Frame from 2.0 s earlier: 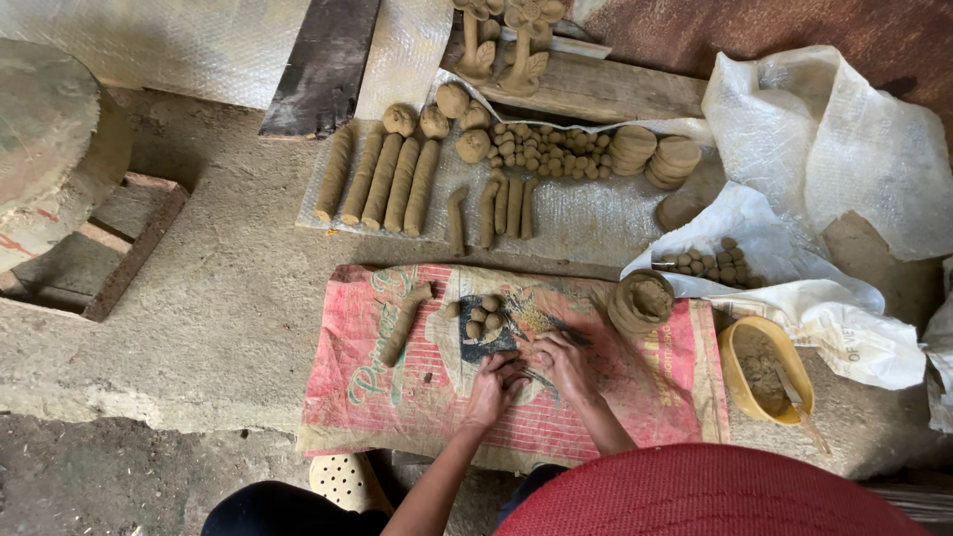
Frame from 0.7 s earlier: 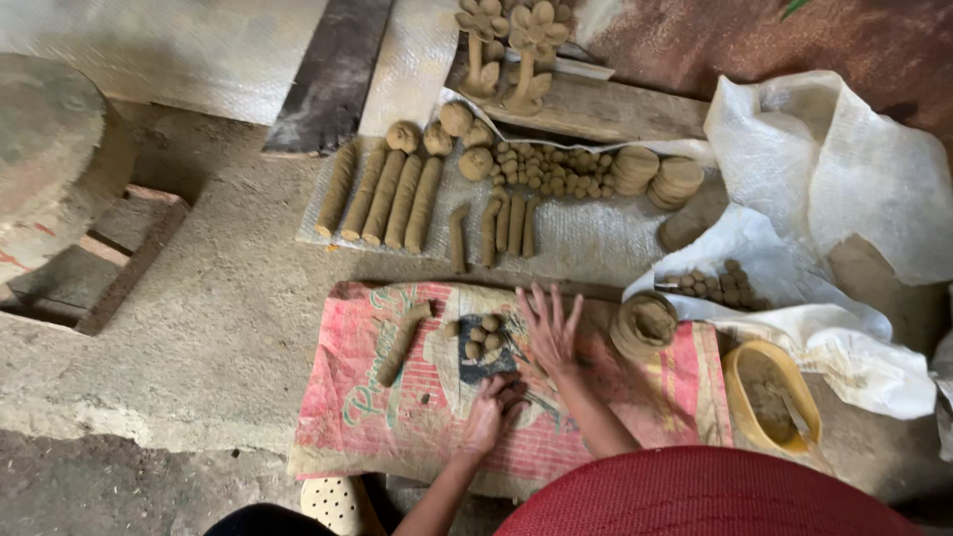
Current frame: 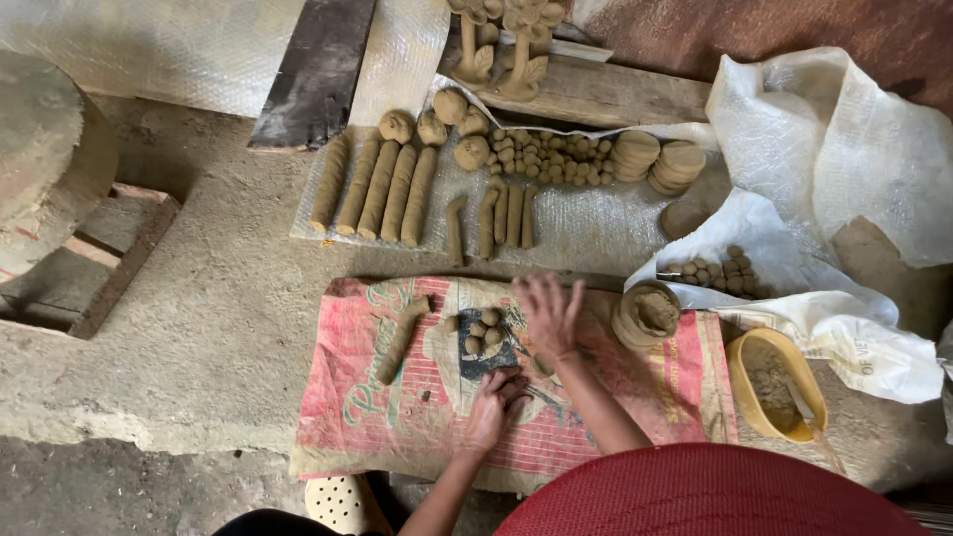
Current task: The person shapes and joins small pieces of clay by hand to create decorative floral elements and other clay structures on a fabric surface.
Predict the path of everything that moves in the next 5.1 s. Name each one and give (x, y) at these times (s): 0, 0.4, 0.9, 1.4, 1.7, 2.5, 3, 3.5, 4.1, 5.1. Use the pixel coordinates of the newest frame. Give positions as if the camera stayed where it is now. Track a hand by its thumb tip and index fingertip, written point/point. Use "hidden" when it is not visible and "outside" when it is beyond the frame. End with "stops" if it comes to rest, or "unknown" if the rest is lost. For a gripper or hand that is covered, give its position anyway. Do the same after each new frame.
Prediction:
clay ball shaped into a petal: (542, 365) (528, 367) (541, 368) hidden hidden (536, 370) (525, 371) (536, 371) (532, 377) (537, 312)
left hand: (525, 401)/(524, 383) (525, 403)/(524, 386) (527, 403)/(525, 385) (528, 404)/(525, 387) (525, 403)/(524, 385) (523, 399)/(510, 359) (550, 402)/(540, 330) (546, 400)/(554, 341) (546, 399)/(554, 337) (552, 331)/(567, 276)
right hand: (535, 313)/(513, 286) (542, 305)/(534, 291) (540, 332)/(525, 298) (539, 322)/(523, 303) (534, 332)/(506, 306) (533, 370)/(534, 342) (525, 369)/(517, 354) (523, 381)/(523, 372) (530, 378)/(530, 357) (539, 314)/(540, 304)

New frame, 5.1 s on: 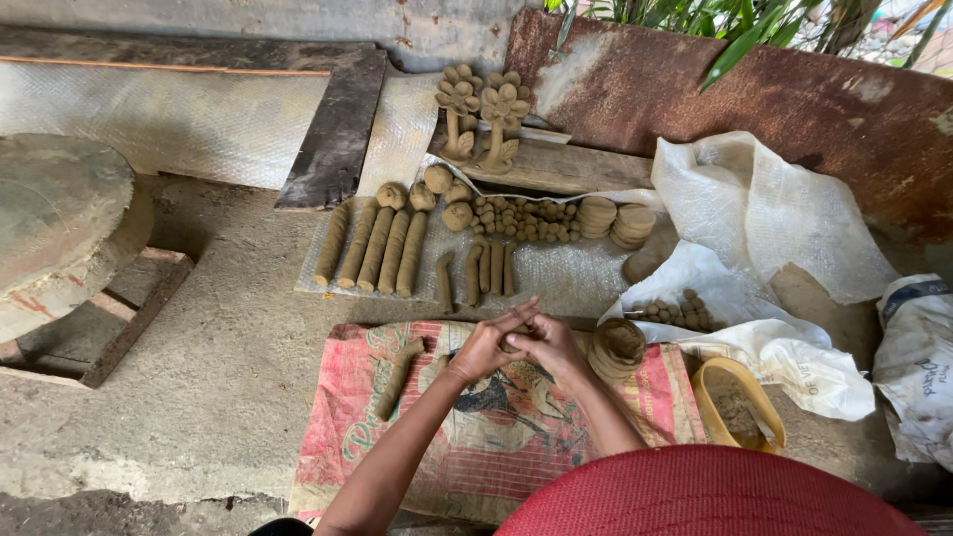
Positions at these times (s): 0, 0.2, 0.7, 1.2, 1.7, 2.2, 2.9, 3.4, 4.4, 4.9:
clay ball shaped into a petal: (515, 338) (510, 335) (514, 331) (519, 327) (521, 318) (525, 336) (569, 368) (563, 380) (565, 373) (570, 381)
left hand: (529, 354)/(539, 303) (529, 350)/(534, 298) (522, 329)/(525, 310) (523, 328)/(526, 309) (523, 322)/(524, 310) (526, 338)/(527, 328) (581, 371)/(582, 358) (572, 380)/(568, 348) (566, 377)/(562, 356) (568, 383)/(568, 363)
right hand: (516, 340)/(517, 332) (516, 332)/(515, 328) (532, 324)/(529, 311) (534, 321)/(535, 311) (524, 339)/(537, 300) (664, 347)/(663, 336) (710, 393)/(706, 375) (607, 397)/(588, 365) (572, 422)/(574, 398) (587, 417)/(591, 383)

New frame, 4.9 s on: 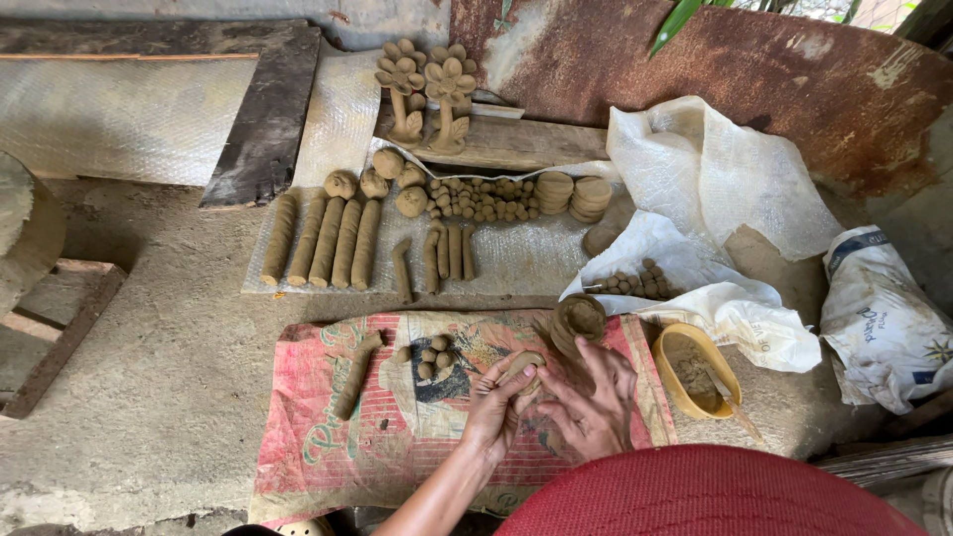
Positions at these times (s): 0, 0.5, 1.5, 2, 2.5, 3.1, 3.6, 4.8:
clay ball shaped into a petal: (526, 371) (527, 374) (543, 381) (518, 367) (482, 332) (456, 335) hidden (421, 336)
clay ball shaped into a petal: (439, 342) (439, 342) (439, 342) (439, 342) (439, 342) (439, 342) (439, 342) (489, 399)
left hand: (525, 372)/(524, 352) (528, 374)/(527, 355) (539, 389)/(539, 374) (528, 380)/(513, 355) (475, 349)/(456, 301) (395, 345)/(386, 332) (400, 367)/(397, 349) (456, 420)/(455, 410)
right hand: (542, 406)/(545, 372) (546, 395)/(558, 362) (550, 413)/(551, 379) (526, 378)/(523, 371) (495, 353)/(493, 349) (478, 373)/(465, 343) (451, 360)/(443, 347) (489, 400)/(494, 384)

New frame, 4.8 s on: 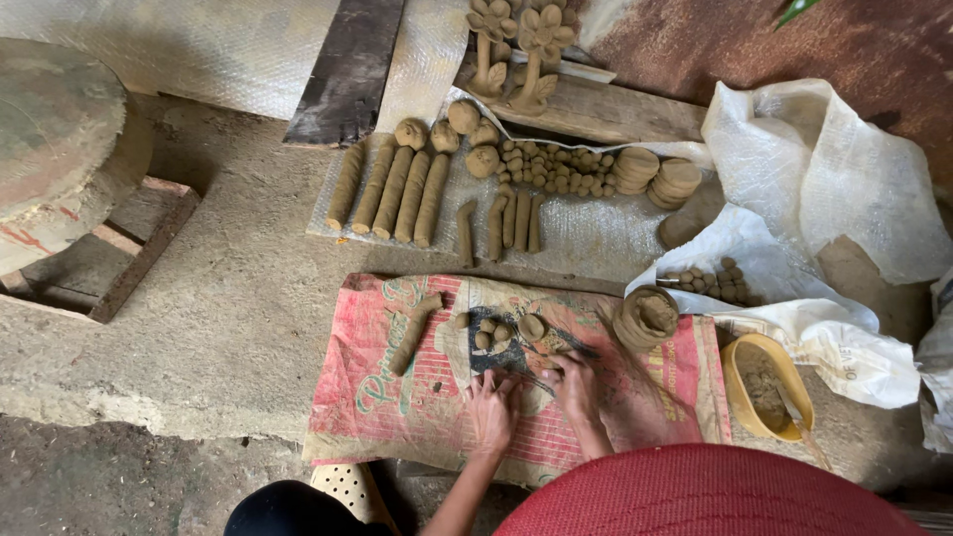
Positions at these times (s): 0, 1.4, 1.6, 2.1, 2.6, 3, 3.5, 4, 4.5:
clay ball shaped into a petal: (549, 372) (549, 356) (547, 362) hidden hidden hidden (537, 358) stops
left hand: (516, 388)/(516, 378) (524, 374)/(524, 360) (510, 392)/(516, 371) (513, 392)/(516, 373) (511, 394)/(512, 372) stops
right hand: (549, 373)/(556, 358) (555, 334)/(550, 330) (540, 299)/(571, 260) (513, 316)/(547, 279) (503, 329)/(530, 285) (499, 342)/(521, 295) (554, 306)/(531, 274) (530, 344)/(530, 298) (534, 357)/(531, 337)

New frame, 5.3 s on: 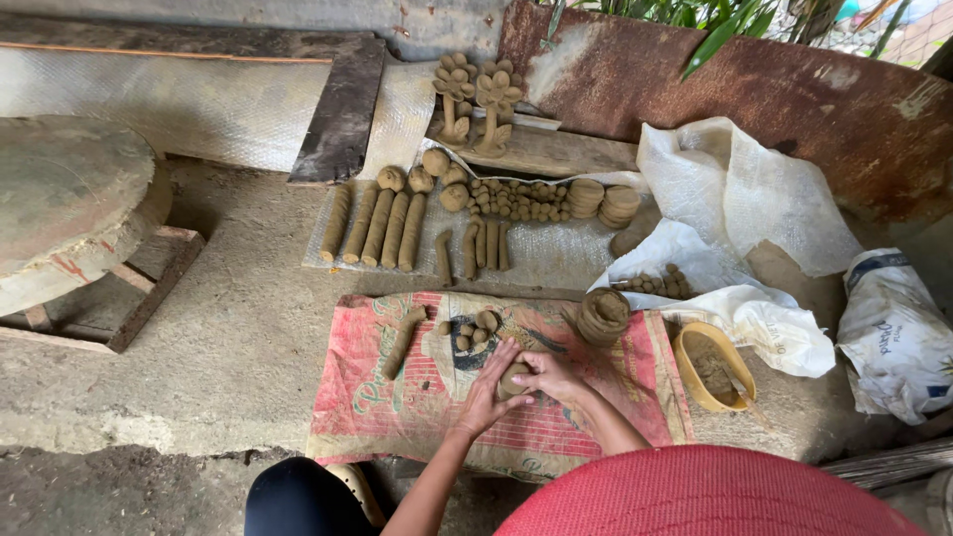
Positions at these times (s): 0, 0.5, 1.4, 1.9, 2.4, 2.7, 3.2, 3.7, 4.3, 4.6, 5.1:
clay ball shaped into a petal: (515, 380) (517, 396) (512, 393) (513, 392) (512, 391) (514, 386) (516, 393) (531, 360) (527, 341) (520, 320) (518, 323)
left hand: (535, 403)/(518, 343) (538, 415)/(535, 356) (531, 397)/(532, 351) (531, 402)/(534, 353) (533, 399)/(531, 348) (529, 406)/(530, 350) (542, 406)/(537, 354) (481, 332)/(485, 318) (491, 316)/(493, 310) (496, 311)/(500, 305) (494, 319)/(499, 313)
right hand: (512, 382)/(508, 375) (510, 399)/(516, 398) (513, 389)/(514, 382) (515, 388)/(517, 382) (514, 387)/(519, 383) (513, 395)/(515, 387) (515, 392)/(511, 383) (523, 371)/(528, 337) (527, 358)/(518, 331) (519, 334)/(513, 309) (520, 337)/(513, 313)

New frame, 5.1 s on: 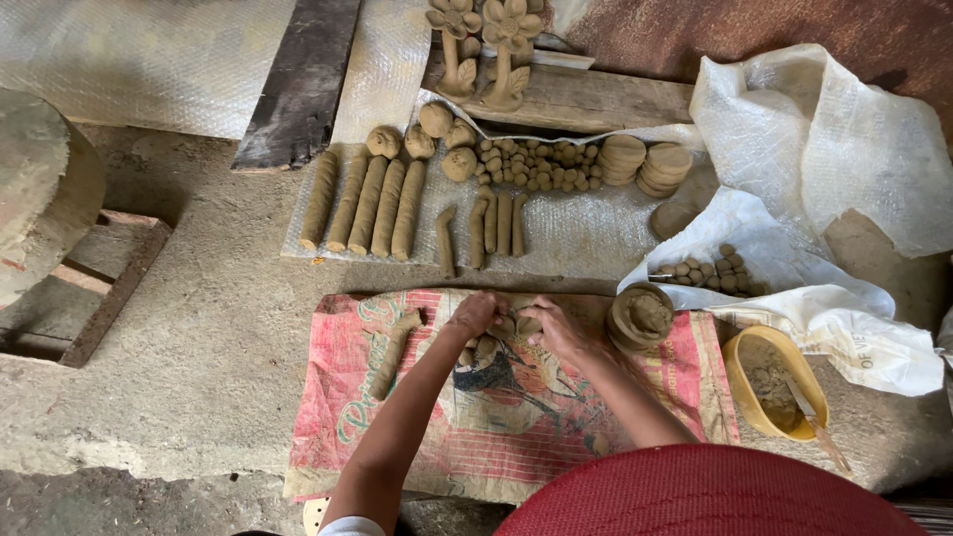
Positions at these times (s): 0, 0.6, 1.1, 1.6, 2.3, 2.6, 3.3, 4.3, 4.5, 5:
small clay ball: (485, 345) (485, 345) (490, 348) (495, 351) (520, 389) (527, 391) (522, 379) hidden hidden (529, 386)
left hand: (501, 320)/(506, 311) (497, 321)/(504, 309) (468, 366)/(472, 348) (476, 347)/(482, 331) (510, 407)/(514, 396) (518, 421)/(515, 399) (513, 424)/(507, 401) stops
right hand: (530, 344)/(522, 314) (526, 349)/(513, 307) (490, 359)/(482, 346) (490, 356)/(492, 336) (523, 392)/(531, 378) (522, 388)/(525, 384) (507, 345)/(521, 307) (472, 370)/(480, 315) (472, 380)/(475, 323) (534, 325)/(509, 302)

